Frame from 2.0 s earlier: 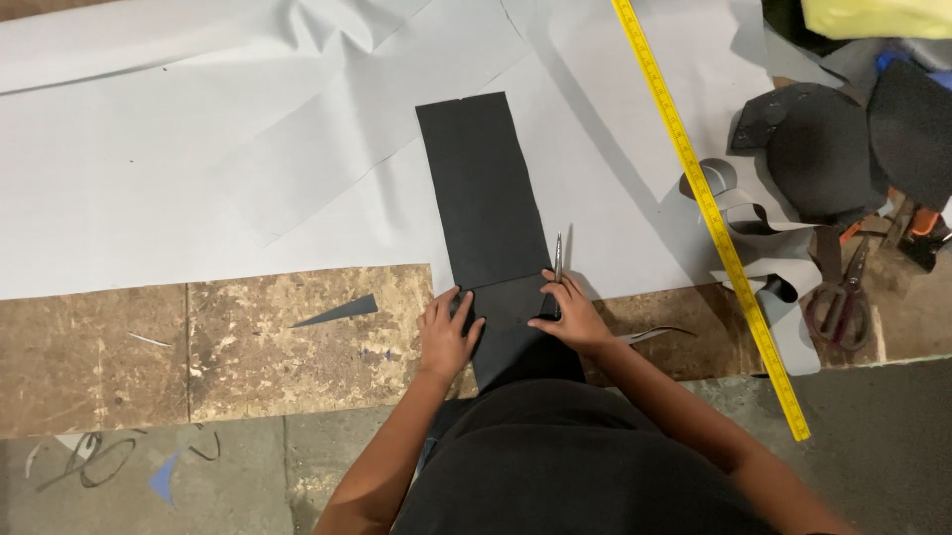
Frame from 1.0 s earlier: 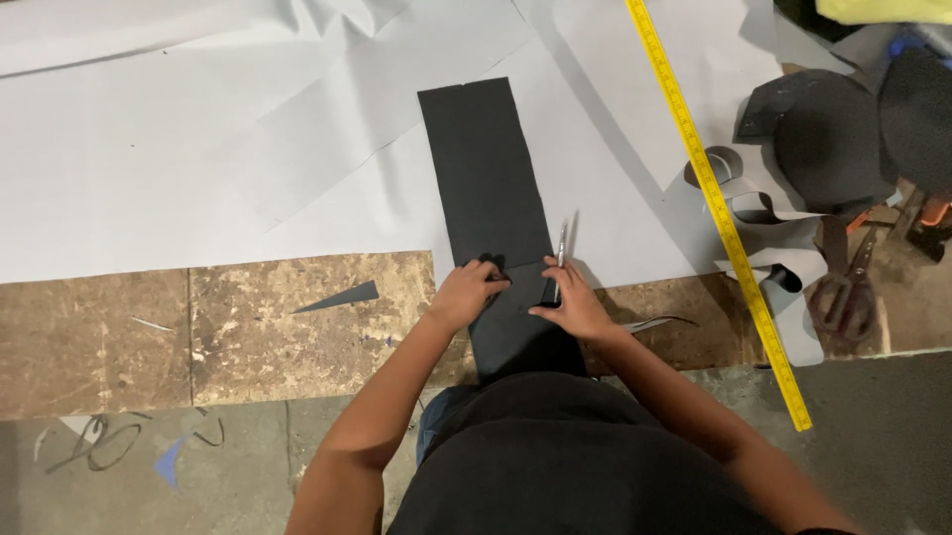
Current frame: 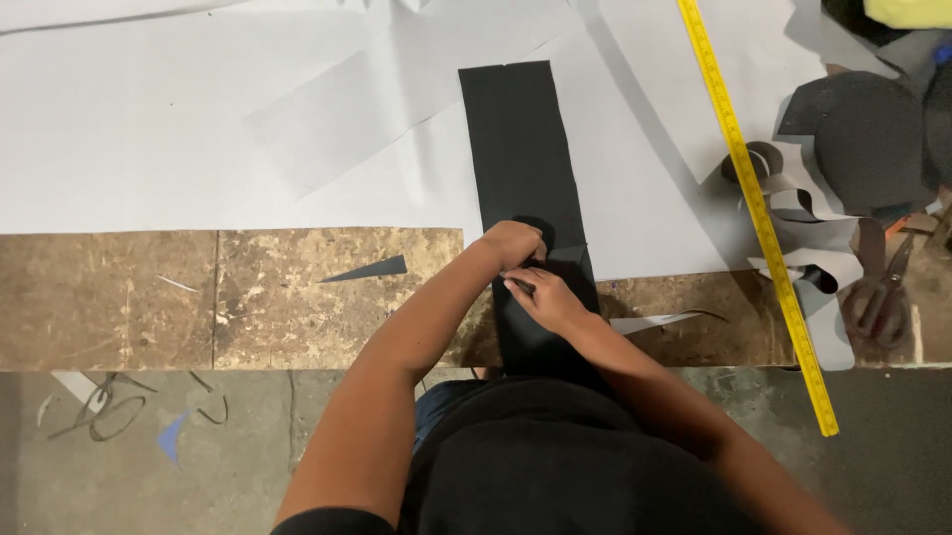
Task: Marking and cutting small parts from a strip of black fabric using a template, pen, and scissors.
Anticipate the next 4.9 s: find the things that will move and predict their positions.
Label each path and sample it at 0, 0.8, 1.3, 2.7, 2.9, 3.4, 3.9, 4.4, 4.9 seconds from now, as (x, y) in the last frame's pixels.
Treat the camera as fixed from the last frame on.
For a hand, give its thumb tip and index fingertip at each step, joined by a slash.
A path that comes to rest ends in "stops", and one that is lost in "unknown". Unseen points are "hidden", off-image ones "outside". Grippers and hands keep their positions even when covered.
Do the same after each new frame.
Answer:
small black textured template: (547, 267) (547, 276) (550, 276) (549, 288) (541, 286) (543, 285) (546, 285) stops
slim pen: (525, 285) (570, 311) (614, 263) (630, 265) (628, 271) stops
left hand: (528, 260)/(535, 267) (556, 265)/(539, 261) (553, 264)/(539, 261) (527, 310)/(520, 281) (515, 323)/(499, 268) (509, 314)/(510, 295) (514, 314)/(515, 298) stops
right hand: (507, 284)/(503, 276) (558, 310)/(555, 308) (604, 258)/(601, 256) (574, 308)/(591, 292) (575, 314)/(594, 296) (584, 303)/(597, 298) (589, 301)/(604, 298) stops

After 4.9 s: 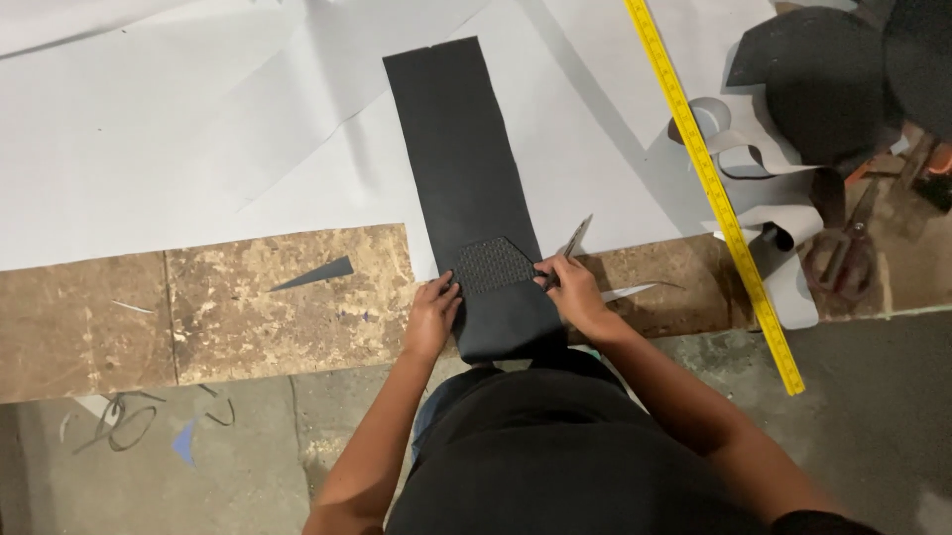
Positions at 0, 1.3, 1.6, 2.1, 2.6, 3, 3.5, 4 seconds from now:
small black textured template: (492, 265) (489, 257) (484, 254) (482, 264) (490, 256) (494, 258) (527, 324) (607, 286)
slim pen: (571, 244) (565, 236) (517, 231) (439, 248) (530, 218) (575, 279) (547, 287) (666, 282)
left hand: (461, 300)/(460, 284) (492, 288)/(495, 270) (501, 295)/(505, 264) (502, 295)/(503, 267) (499, 294)/(506, 264) (492, 280)/(497, 253) (518, 334)/(519, 313) (445, 165)/(404, 138)
right hand: (535, 281)/(546, 273) (535, 273)/(541, 262) (503, 225)/(494, 227) (428, 255)/(448, 269) (510, 216)/(512, 217) (552, 274)/(558, 269) (530, 335)/(544, 309) (609, 302)/(645, 295)

